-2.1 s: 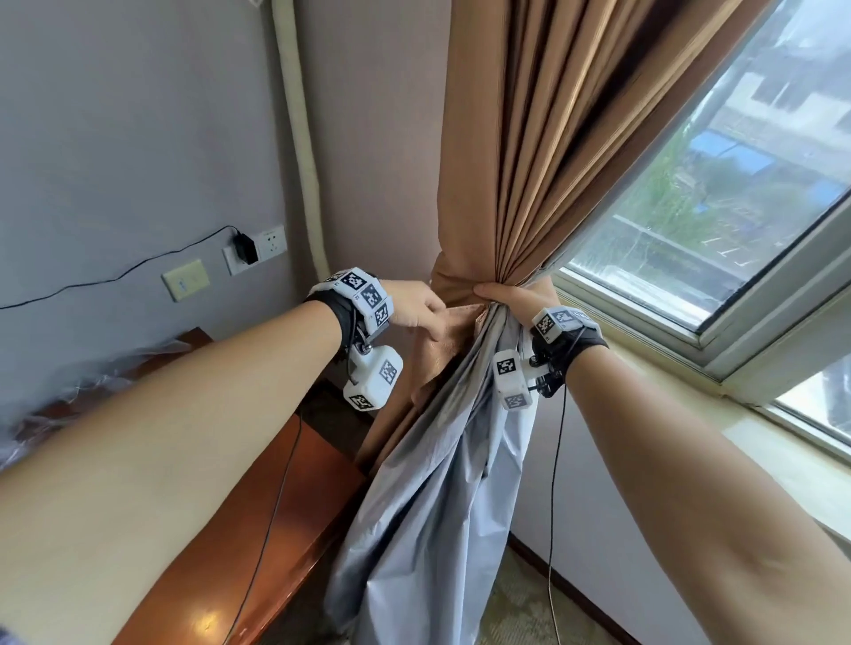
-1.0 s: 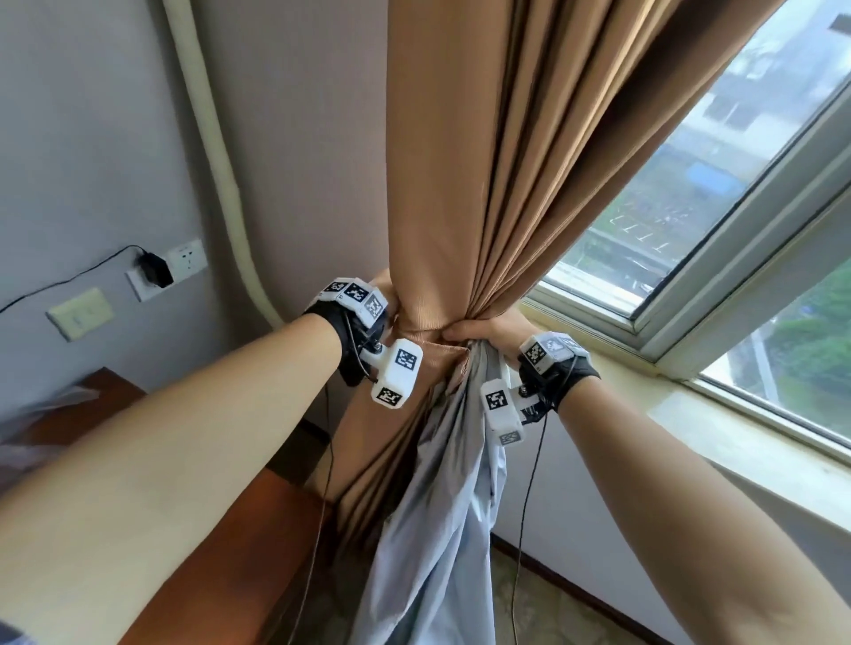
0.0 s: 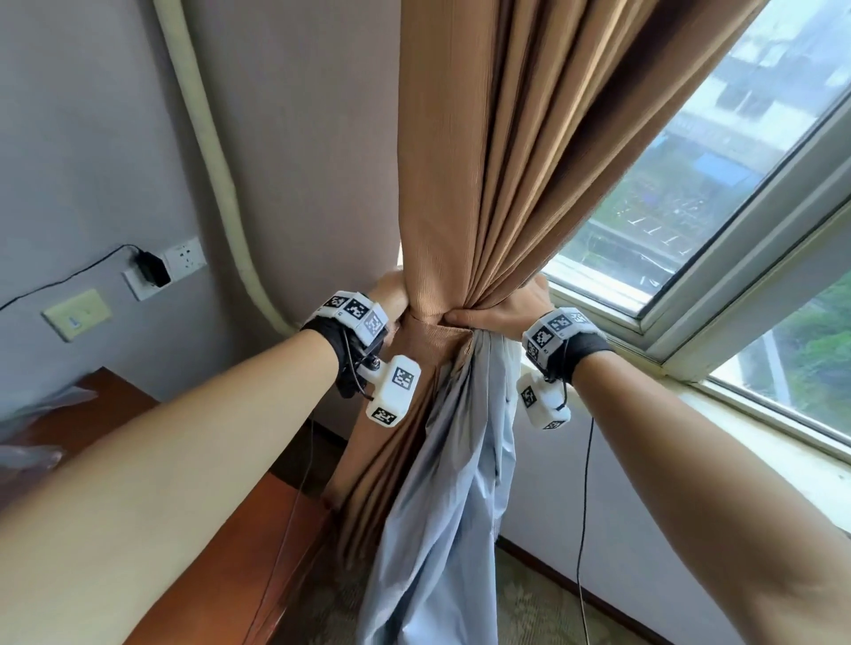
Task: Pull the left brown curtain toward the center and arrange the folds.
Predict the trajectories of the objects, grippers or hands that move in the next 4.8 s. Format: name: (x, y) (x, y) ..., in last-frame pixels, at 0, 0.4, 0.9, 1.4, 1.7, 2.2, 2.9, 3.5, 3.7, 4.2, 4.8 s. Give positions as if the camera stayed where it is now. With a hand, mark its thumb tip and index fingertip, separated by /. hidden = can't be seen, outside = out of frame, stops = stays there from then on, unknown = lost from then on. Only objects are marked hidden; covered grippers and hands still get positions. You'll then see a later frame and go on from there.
brown pleated curtain with gray lining: (465, 286) (471, 286) (482, 292) (478, 277) (484, 285) (503, 283) (496, 282) (494, 282) (490, 286) (480, 284) (478, 278)
brown fabric tieback: (432, 328) (455, 339) (499, 348) (482, 338) (488, 334) (522, 361) (498, 359) (491, 361) (485, 359) (477, 350) (435, 329)
left hand: (416, 288)/(428, 287) (496, 314)/(451, 302) (509, 320)/(455, 282) (478, 305)/(442, 299) (489, 304)/(447, 302) (512, 360)/(506, 337) (505, 324)/(490, 337) (518, 341)/(496, 348) (503, 332)/(498, 345) (502, 318)/(481, 337) (569, 320)/(573, 317)
right hand: (445, 319)/(467, 264) (451, 318)/(454, 297) (512, 359)/(494, 324) (480, 341)/(513, 354) (496, 330)/(501, 343) (508, 347)/(518, 357) (502, 347)/(515, 344) (493, 345)/(508, 326) (488, 366)/(505, 333) (479, 356)/(492, 326) (662, 376)/(664, 363)

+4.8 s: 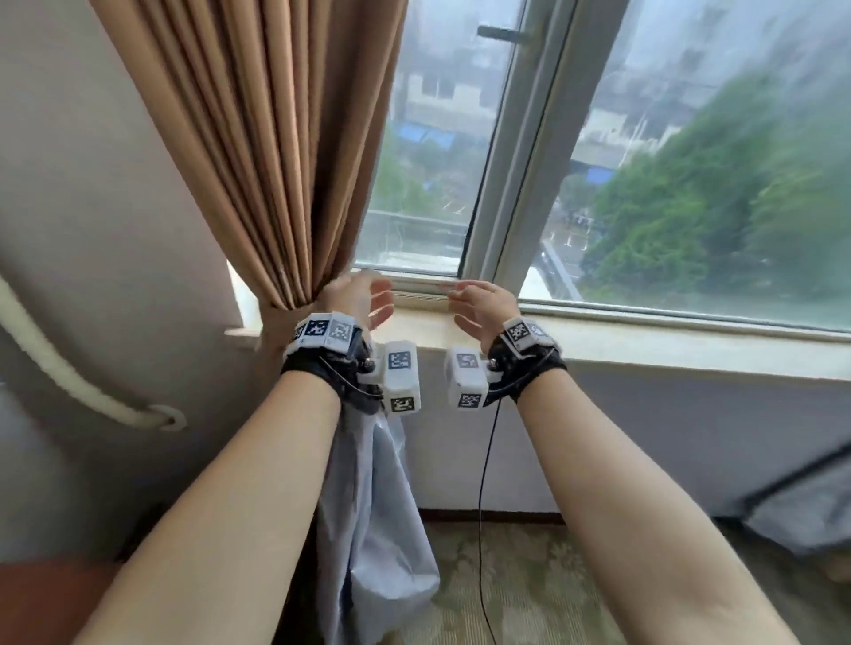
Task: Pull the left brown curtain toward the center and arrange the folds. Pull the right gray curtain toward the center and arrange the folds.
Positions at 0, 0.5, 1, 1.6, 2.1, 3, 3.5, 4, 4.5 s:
gray curtain: (804, 505) (804, 505) (804, 505) (804, 505) (804, 505) outside outside outside outside
left hand: (381, 280)/(383, 278) (648, 304)/(653, 305) outside outside outside outside outside outside outside
right hand: (459, 297)/(455, 287) (759, 376)/(765, 364) outside outside outside outside outside outside outside

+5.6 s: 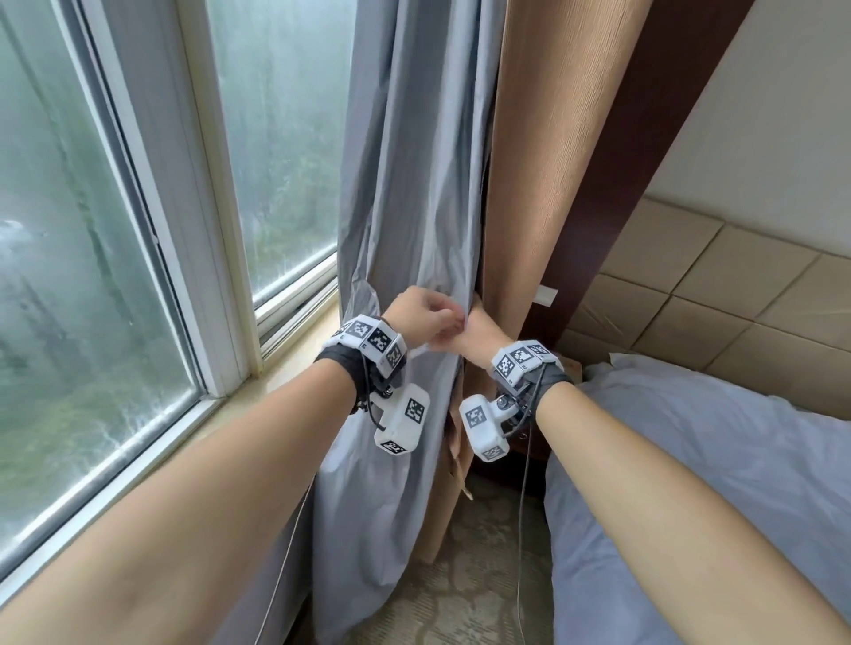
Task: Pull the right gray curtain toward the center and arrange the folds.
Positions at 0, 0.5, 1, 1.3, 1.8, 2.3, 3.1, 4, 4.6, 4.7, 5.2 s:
gray curtain: (412, 286) (422, 288) (428, 294) (428, 296) (413, 293) (429, 306) (421, 303) (450, 318) (464, 312) stops
left hand: (447, 319)/(463, 324) (431, 313)/(431, 313) (461, 327)/(422, 286) (457, 333)/(450, 322) (439, 329)/(442, 340) (422, 313)/(410, 319) (407, 308)/(413, 305) (430, 320)/(430, 323) (431, 321)/(421, 297) (448, 322)/(418, 284) (453, 321)/(449, 325)
right hand: (423, 344)/(451, 310) (467, 326)/(467, 315) (454, 356)/(456, 341) (465, 354)/(470, 338) (420, 358)/(433, 318) (457, 345)/(463, 337) (434, 330)/(443, 338) (451, 344)/(476, 304) (471, 350)/(471, 332) (471, 356)/(470, 336) (491, 340)/(496, 311)

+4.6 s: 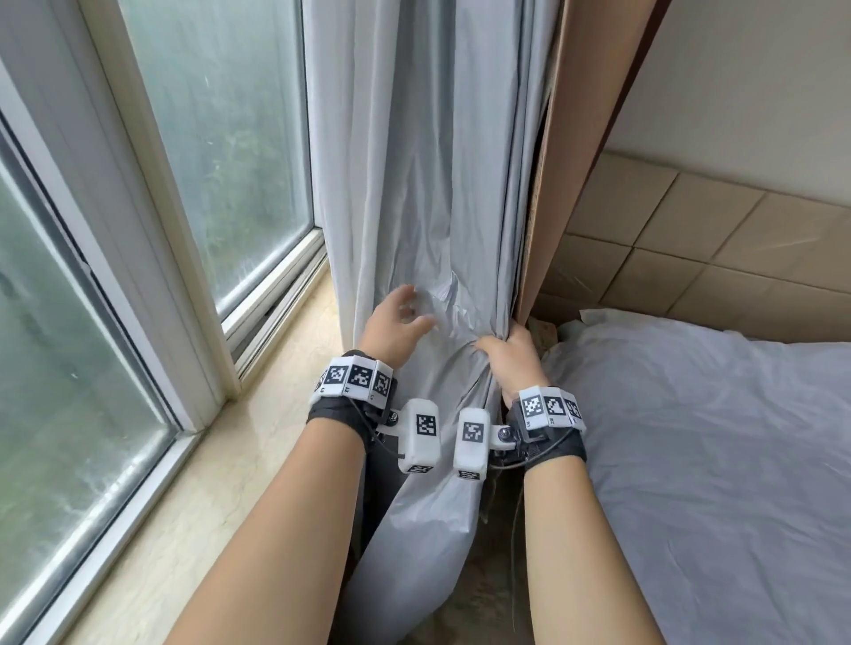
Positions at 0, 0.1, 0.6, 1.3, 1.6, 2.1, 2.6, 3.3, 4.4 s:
gray curtain: (459, 299) (466, 298) (465, 295) (466, 295) (481, 294) (449, 295) (459, 296) (456, 291) (473, 289)
left hand: (431, 317)/(413, 290) (449, 315)/(408, 277) (456, 313)/(451, 319) (440, 306)/(420, 280) (455, 308)/(457, 302) (443, 320)/(437, 330) (410, 305)/(412, 289) (417, 314)/(408, 317) (438, 294)/(438, 297)
right hand: (477, 342)/(474, 322) (479, 348)/(475, 327) (495, 327)/(495, 295) (481, 338)/(465, 318) (485, 340)/(470, 320) (447, 324)/(456, 287) (457, 338)/(453, 320) (472, 323)/(464, 302) (469, 344)/(454, 319)

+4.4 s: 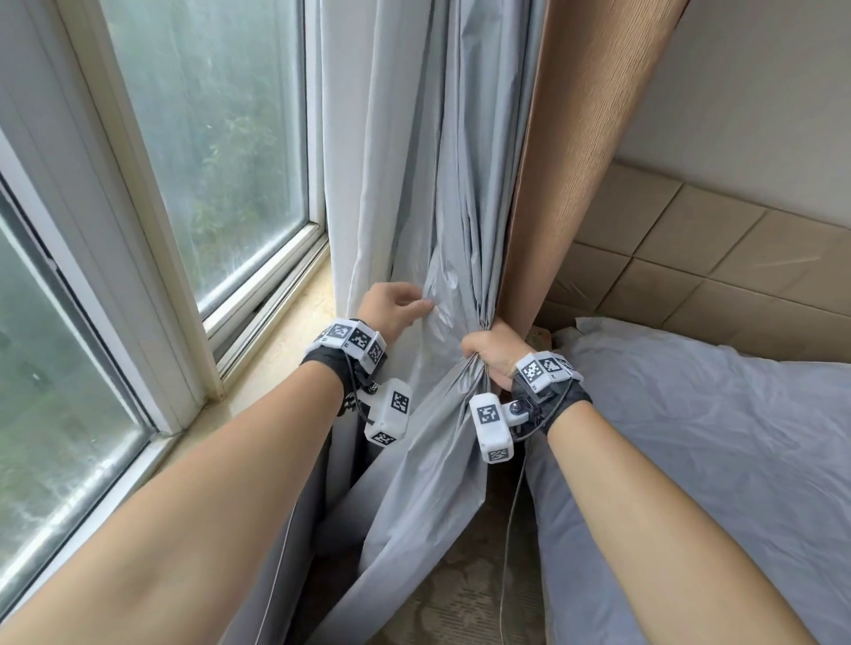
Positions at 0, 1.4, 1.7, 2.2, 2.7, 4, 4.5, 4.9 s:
gray curtain: (468, 299) (477, 300) (464, 292) (448, 284) (481, 299) (476, 294) (486, 296) (471, 289)
left hand: (432, 302)/(431, 305) (444, 318)/(442, 316) (428, 306)/(416, 316) (426, 313)/(448, 317) (450, 312)/(449, 299) (434, 290)/(439, 281) (451, 314)/(450, 311) (443, 312)/(435, 322)
right hand: (461, 357)/(446, 328) (473, 359)/(461, 349) (468, 329)/(467, 309) (420, 325)/(429, 312) (477, 356)/(462, 344) (467, 338)/(461, 320) (474, 346)/(472, 339) (472, 309)/(476, 296)

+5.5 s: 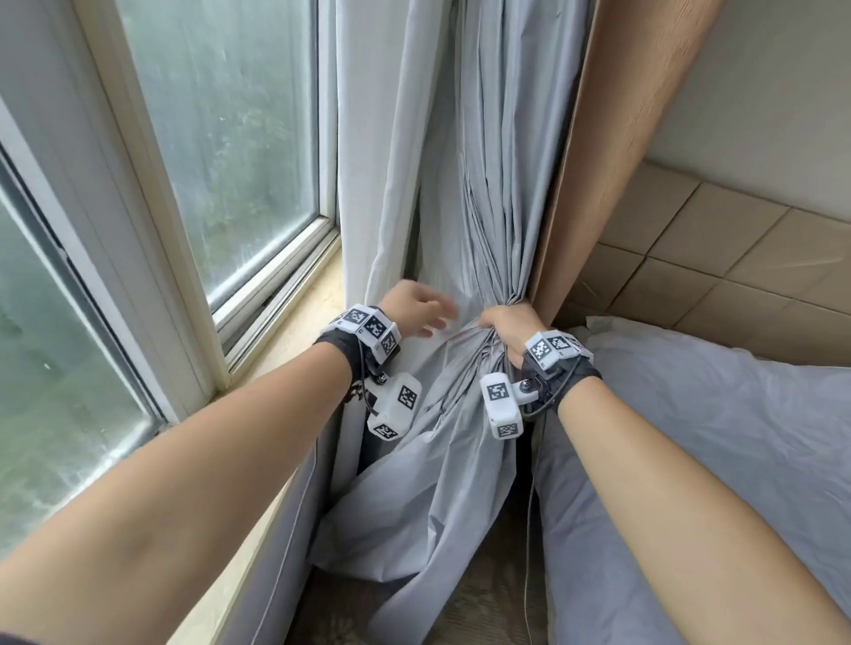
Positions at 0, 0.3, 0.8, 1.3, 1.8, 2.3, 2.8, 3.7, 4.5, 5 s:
gray curtain: (489, 290) (499, 293) (491, 290) (481, 282) (499, 292) (494, 290) (486, 277) (486, 280) (482, 282) (478, 270)
left hand: (438, 310)/(454, 310) (467, 313)/(464, 283) (449, 303)/(435, 310) (455, 332)/(476, 325) (459, 314)/(448, 280) (456, 307)/(439, 311) (461, 328)/(483, 323) (459, 292)/(445, 308) (426, 286)/(427, 287) (460, 272)/(469, 315)
right hand: (480, 327)/(478, 325) (495, 344)/(479, 338) (491, 319)/(487, 306) (443, 283)/(463, 306) (484, 347)/(480, 334) (492, 317)/(493, 305) (447, 284)/(461, 304) (481, 306)/(487, 294) (464, 310)/(473, 301) (430, 282)/(463, 296)

